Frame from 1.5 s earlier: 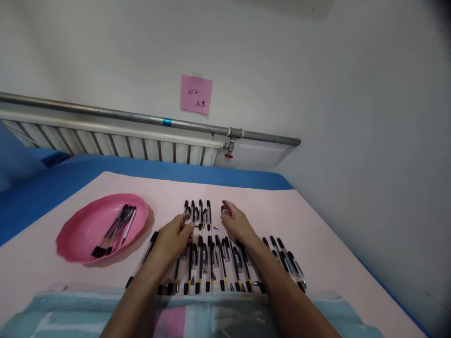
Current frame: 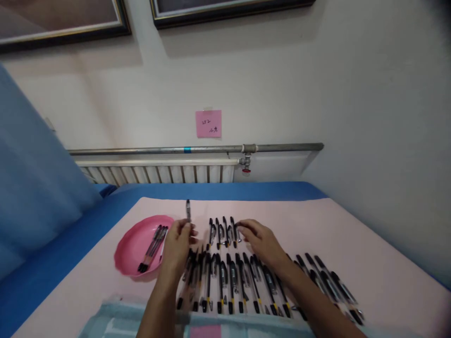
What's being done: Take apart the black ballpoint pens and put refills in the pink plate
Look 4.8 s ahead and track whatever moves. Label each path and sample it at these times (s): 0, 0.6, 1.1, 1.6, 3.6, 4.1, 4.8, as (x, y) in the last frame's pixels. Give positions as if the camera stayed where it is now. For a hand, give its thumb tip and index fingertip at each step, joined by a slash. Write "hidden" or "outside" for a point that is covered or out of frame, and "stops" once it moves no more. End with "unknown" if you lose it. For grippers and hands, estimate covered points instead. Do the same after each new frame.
black ballpoint pen: (188, 214) (245, 244) (250, 246) (242, 240) (241, 240) (243, 242) (234, 251)
black and clear pen cap: (188, 207) (246, 239) (261, 218) (256, 226) (254, 228) (262, 222) (254, 227)
left hand: (184, 223)/(186, 224) (252, 239)/(251, 241) (253, 244)/(253, 249) (248, 242)/(246, 243) (244, 240)/(244, 248) (246, 240)/(248, 247) (234, 236)/(235, 242)
right hand: (246, 227)/(240, 226) (248, 224)/(244, 235) (262, 212)/(259, 216) (243, 223)/(247, 230) (239, 227)/(242, 231) (250, 221)/(246, 220) (244, 222)/(246, 226)

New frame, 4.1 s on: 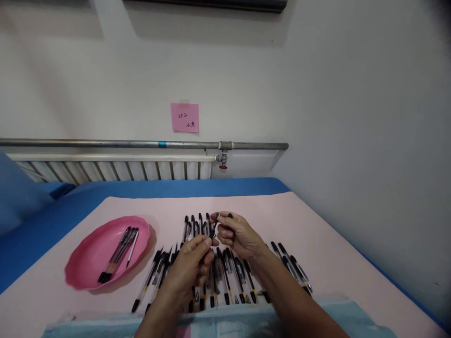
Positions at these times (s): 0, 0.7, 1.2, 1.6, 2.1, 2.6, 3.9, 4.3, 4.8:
black ballpoint pen: (211, 238) (202, 249) (196, 250) (199, 245) (228, 222) (218, 230) stops
black and clear pen cap: (228, 217) (222, 222) (223, 220) (230, 219) (237, 218) (227, 223) (223, 227) (224, 227) (225, 233)
thin black pen refill: hidden (207, 237) (216, 225) (222, 218) (228, 211) (218, 221) hidden hidden hidden
left hand: (213, 236)/(215, 243) (202, 233)/(204, 239) (203, 236)/(200, 237) (200, 233)/(198, 230) (190, 227)/(191, 227) (191, 228)/(193, 228) stops
right hand: (217, 218)/(214, 216) (212, 219)/(215, 222) (212, 221)/(216, 223) (196, 248)/(195, 252) (227, 220)/(229, 222) (222, 228)/(223, 230) (219, 229)/(218, 231) (222, 230)/(219, 231) (227, 238)/(220, 237)

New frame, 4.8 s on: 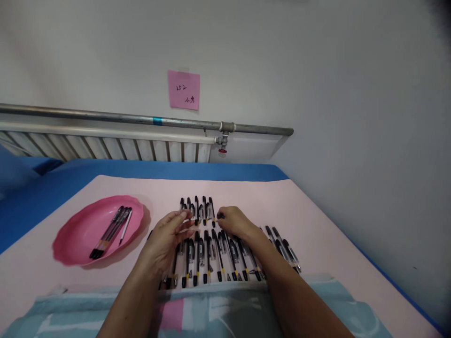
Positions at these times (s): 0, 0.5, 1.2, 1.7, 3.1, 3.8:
black and clear pen cap: (221, 216) (219, 207) (218, 210) stops
black ballpoint pen: hidden hidden hidden hidden (262, 244) (250, 244)
black and clear pen cap: hidden hidden hidden hidden (266, 231) (256, 229)
left hand: (187, 212)/(189, 212) (187, 213)/(189, 212) (186, 214)/(188, 212) (131, 208)/(132, 206) (272, 243)/(264, 246) (253, 242)/(247, 250)
right hand: (223, 221)/(216, 219) (222, 213)/(218, 204) (221, 212)/(215, 210) (222, 204)/(216, 203) (269, 224)/(256, 229) (262, 220)/(256, 227)

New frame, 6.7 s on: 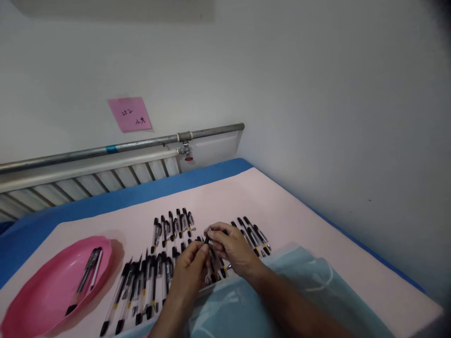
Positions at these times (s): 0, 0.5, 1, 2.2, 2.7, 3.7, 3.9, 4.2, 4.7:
black ballpoint pen: (206, 243) (206, 245) (203, 243) (197, 259) (197, 253) (199, 213) (195, 218) stops
black and clear pen cap: (223, 231) (222, 231) (221, 233) (219, 230) (211, 216) (202, 198) (200, 201) (199, 207) (199, 213)
thin black pen refill: hidden hidden hidden hidden (202, 237) (200, 205) (197, 207) (196, 216) hidden
left hand: (209, 242)/(206, 257) (210, 243)/(207, 257) (206, 241)/(205, 253) (205, 245)/(205, 248) (203, 243)/(198, 229) (173, 232)/(174, 228) (174, 232)/(175, 228) (175, 232)/(176, 229) (177, 234)/(178, 230)
right hand: (206, 231)/(208, 233) (209, 227)/(209, 230) (206, 233)/(206, 237) (205, 228)/(207, 232) (200, 241)/(204, 249) (196, 201)/(197, 204) (195, 204)/(195, 209) (193, 210)/(195, 215) (196, 219)/(197, 221)

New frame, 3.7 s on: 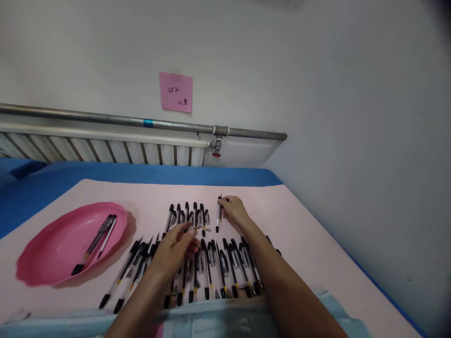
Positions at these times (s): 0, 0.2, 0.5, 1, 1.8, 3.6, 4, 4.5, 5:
black and clear pen cap: (225, 200) (223, 203) (221, 208) (220, 215) (218, 211) (221, 219) stops
thin black pen refill: (221, 207) (217, 207) (214, 216) hidden hidden hidden hidden hidden hidden
black ballpoint pen: hidden hidden hidden hidden hidden (249, 257) (230, 259) (228, 260) (226, 260)
black and clear pen cap: hidden hidden hidden hidden hidden (252, 244) (233, 246) (253, 238) (243, 252)
right hand: (219, 200)/(218, 204) (216, 203)/(215, 209) (212, 209)/(214, 215) (215, 220)/(215, 223) (218, 213)/(214, 208) (255, 239)/(238, 245) (234, 243)/(228, 255) (245, 239)/(244, 239) (228, 247)/(230, 256)

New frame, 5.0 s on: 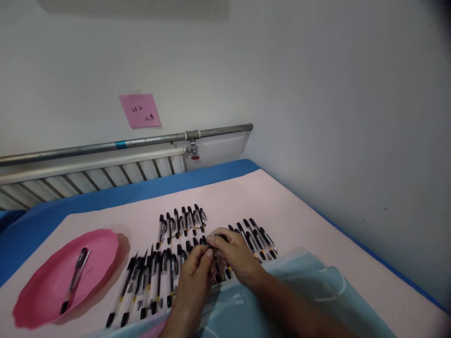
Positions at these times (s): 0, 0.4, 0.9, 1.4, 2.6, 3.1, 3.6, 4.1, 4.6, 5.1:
black ballpoint pen: (209, 248) (209, 250) (206, 248) (209, 247) (208, 249) (207, 249) (213, 249) (206, 249) (200, 262) (208, 266)
black and clear pen cap: (222, 237) (222, 236) (222, 234) (226, 236) (226, 236) (224, 236) (233, 229) (227, 234) (229, 226) (221, 238)
left hand: (215, 247)/(213, 258) (213, 248)/(210, 258) (213, 246)/(210, 256) (213, 245)/(212, 256) (213, 246)/(211, 254) (213, 246)/(210, 256) (216, 249)/(214, 259) (211, 245)/(208, 257) (206, 245)/(204, 245) (210, 246)/(209, 237)
right hand: (208, 236)/(213, 244) (209, 236)/(205, 239) (211, 234)/(209, 236) (210, 236)/(211, 239) (209, 236)/(213, 238) (209, 235)/(210, 237) (218, 223)/(218, 227) (210, 236)/(211, 240) (221, 226)/(221, 229) (207, 243)/(209, 243)

